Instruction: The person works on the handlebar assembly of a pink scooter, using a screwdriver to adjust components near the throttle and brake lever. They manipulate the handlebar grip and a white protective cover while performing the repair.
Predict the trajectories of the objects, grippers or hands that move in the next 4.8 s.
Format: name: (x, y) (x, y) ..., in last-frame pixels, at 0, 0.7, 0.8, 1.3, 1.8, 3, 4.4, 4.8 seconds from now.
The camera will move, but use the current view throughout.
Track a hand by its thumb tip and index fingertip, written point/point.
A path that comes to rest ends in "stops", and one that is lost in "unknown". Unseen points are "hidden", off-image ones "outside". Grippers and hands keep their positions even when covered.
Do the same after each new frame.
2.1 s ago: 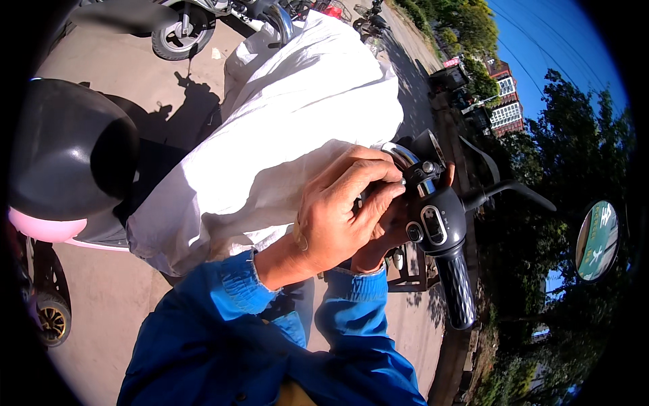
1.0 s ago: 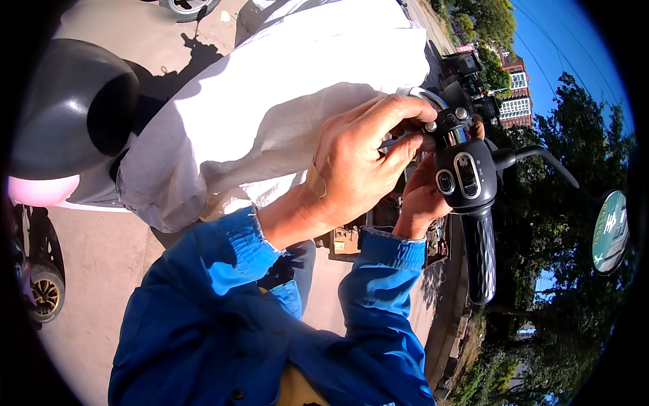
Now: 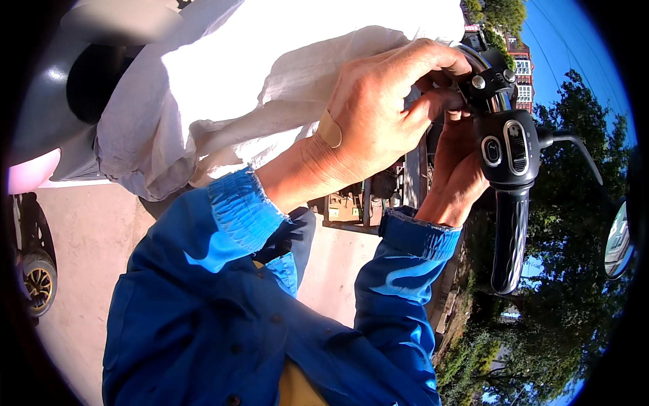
black brake lever assembly with round mirror: (499, 81) (499, 86) (496, 86) (478, 87) (473, 76) (463, 73) (454, 13) (456, 7)
left hand: (442, 94)/(463, 68) (450, 90)/(471, 69) (446, 92)/(477, 68) (433, 98)/(460, 80) (441, 94)/(450, 80) (446, 93)/(450, 83) (396, 5)/(391, 4) outside
right hand: (498, 117)/(508, 82) (505, 104)/(511, 74) (486, 94)/(509, 67) (507, 90)/(493, 54) (490, 84)/(483, 54) (474, 98)/(482, 65) (466, 36)/(451, 15) (461, 34)/(443, 16)

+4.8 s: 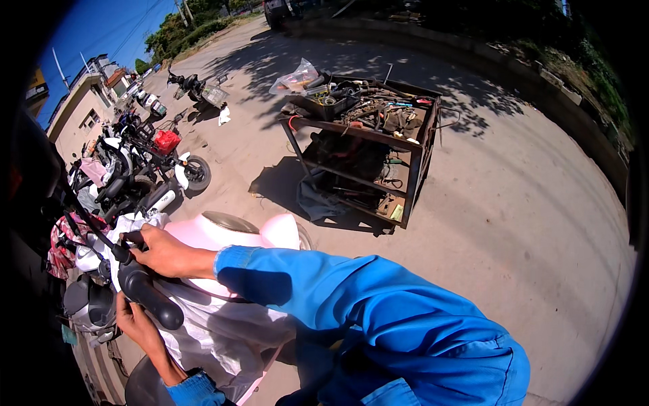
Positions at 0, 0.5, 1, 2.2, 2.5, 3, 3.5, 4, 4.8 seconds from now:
blue L-shaped socket wrench: (403, 105) (403, 105) hidden (394, 103) (395, 96) (396, 83) (201, 346) (138, 374) (104, 359)
black brake lever assembly with round mirror: (124, 247) (125, 252) (125, 254) (121, 269) (123, 267) (126, 255) (129, 247) stops
left hand: (132, 294)/(135, 290) (134, 296)/(137, 294) (144, 302)/(141, 295) (143, 274)/(141, 267) (141, 274)/(141, 265) (147, 302)/(143, 291) (255, 321)/(240, 306) (171, 342)/(173, 334) (143, 323)/(138, 312)
right hand: (132, 251)/(134, 242) (134, 252)/(130, 236) (136, 257)/(126, 241) (405, 107)/(406, 109) (408, 108)/(412, 101) (412, 94)/(410, 87) (255, 309)/(255, 303) (202, 320)/(196, 295) (147, 279)/(163, 212)

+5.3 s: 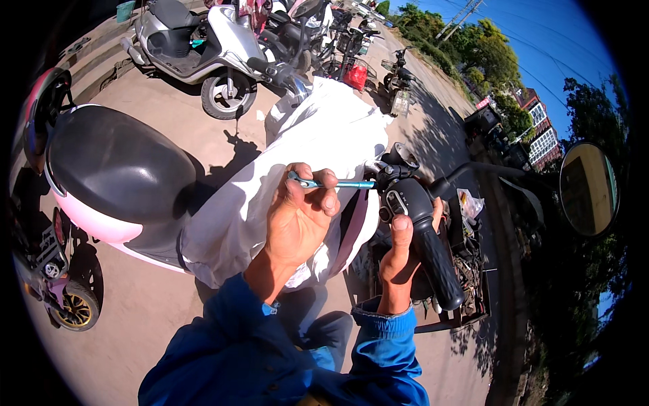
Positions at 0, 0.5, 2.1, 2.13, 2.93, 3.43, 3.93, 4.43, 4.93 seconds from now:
blue L-shaped socket wrench: (340, 185) (349, 186) (341, 190) (342, 189) (337, 187) (341, 186) (316, 176) (292, 182) (253, 156)
black brake lever assembly with round mirror: (405, 164) (406, 166) (406, 165) (406, 165) (408, 166) (406, 166) (388, 162) (368, 148) (374, 144)
left hand: (281, 179)/(306, 162) (329, 195)/(343, 184) (296, 196)/(305, 182) (302, 202)/(309, 188) (282, 180)/(304, 169) (314, 191)/(315, 167) (260, 178)/(287, 160) (255, 194)/(294, 182) (238, 163)/(254, 144)
right hand: (400, 215)/(428, 189) (392, 221)/(414, 189) (395, 225)/(417, 185) (396, 225)/(417, 185) (397, 223)/(414, 186) (387, 222)/(409, 188) (389, 207)/(408, 176) (387, 191)/(401, 175) (390, 190)/(405, 179)

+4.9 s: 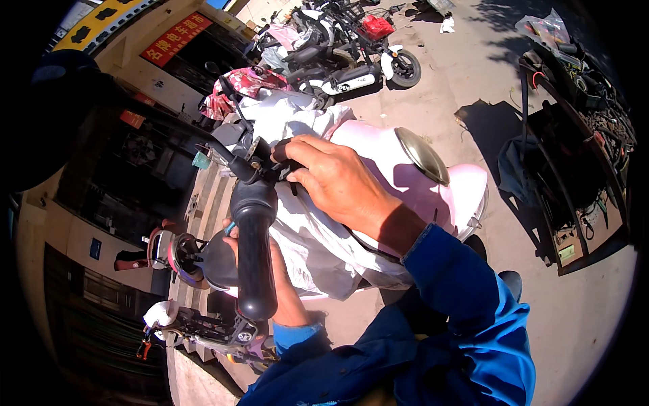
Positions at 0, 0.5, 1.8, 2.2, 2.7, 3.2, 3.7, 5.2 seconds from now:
blue L-shaped socket wrench: (230, 227) (229, 231) (250, 216) (242, 208) (246, 203) (249, 199) (234, 208) (243, 195)
black brake lever assembly with round mirror: (256, 160) (257, 158) (299, 131) (298, 130) (295, 135) (295, 137) (293, 140) (281, 145)
left hand: (223, 238)/(223, 223) (210, 240)/(216, 221) (244, 226)/(242, 217) (242, 220)/(239, 210) (250, 221)/(248, 212) (233, 225)/(234, 212) (225, 222)/(235, 226) (226, 211)/(229, 196)
right hand: (296, 175)/(289, 158) (299, 172)/(292, 158) (324, 162)/(316, 126) (322, 166)/(309, 130) (324, 172)/(305, 134) (327, 177)/(305, 137) (325, 177)/(303, 138) (315, 173)/(292, 143)

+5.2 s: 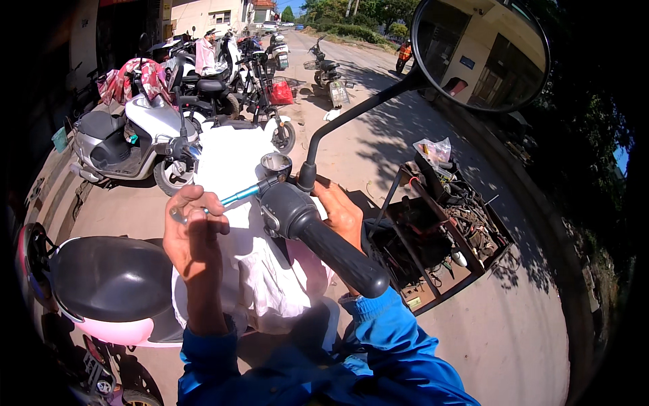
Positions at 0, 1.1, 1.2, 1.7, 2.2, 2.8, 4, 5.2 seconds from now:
blue L-shaped socket wrench: (225, 202) (196, 205) (195, 205) (191, 202) (185, 205) (186, 206) (191, 204) (202, 214)
black brake lever assembly with round mirror: (284, 171) (271, 169) (270, 170) (270, 168) (243, 169) (245, 169) (272, 169) (276, 170)
left hand: (195, 214)/(198, 197) (159, 240)/(161, 207) (158, 240)/(161, 207) (158, 243)/(165, 206) (171, 197)/(175, 179) (179, 189)/(186, 181) (142, 227)/(162, 217) (159, 234)/(165, 214)
right hand: (306, 205)/(303, 173) (290, 205)/(294, 174) (290, 204)/(293, 176) (285, 208)/(290, 175) (258, 205)/(259, 176) (257, 204)/(262, 177) (284, 209)/(292, 178) (287, 207)/(295, 173)

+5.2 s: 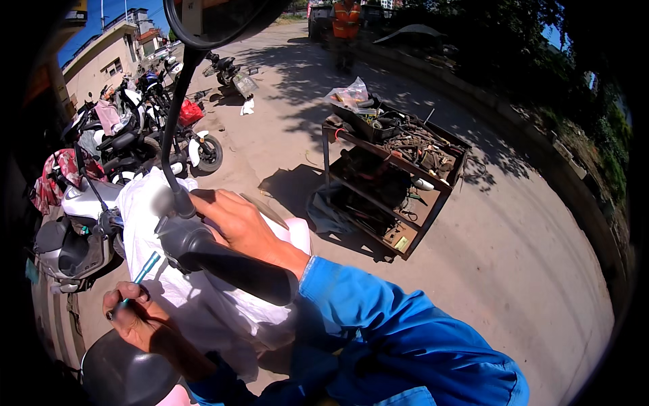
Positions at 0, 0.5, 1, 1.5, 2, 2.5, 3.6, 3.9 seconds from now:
blue L-shaped socket wrench: (142, 276) (206, 294) (202, 296) (198, 297) (206, 290) (212, 274) (191, 277) (185, 278)
black brake lever assembly with round mirror: (174, 203) (169, 202) (162, 206) (167, 206) (176, 195) (183, 185) (175, 195) (173, 198)
left hand: (119, 313)/(115, 293) (179, 259)/(177, 248) (167, 260)/(165, 247) (162, 268)/(169, 261) (181, 260)/(193, 248) (178, 253)/(196, 249) (164, 249)/(178, 257) (157, 255)/(171, 258)
right hand: (204, 230)/(189, 197) (205, 229)/(189, 195) (193, 230)/(184, 201) (197, 226)/(186, 198) (208, 221)/(197, 192) (215, 209)/(206, 188) (210, 224)/(195, 194) (203, 225)/(189, 194)

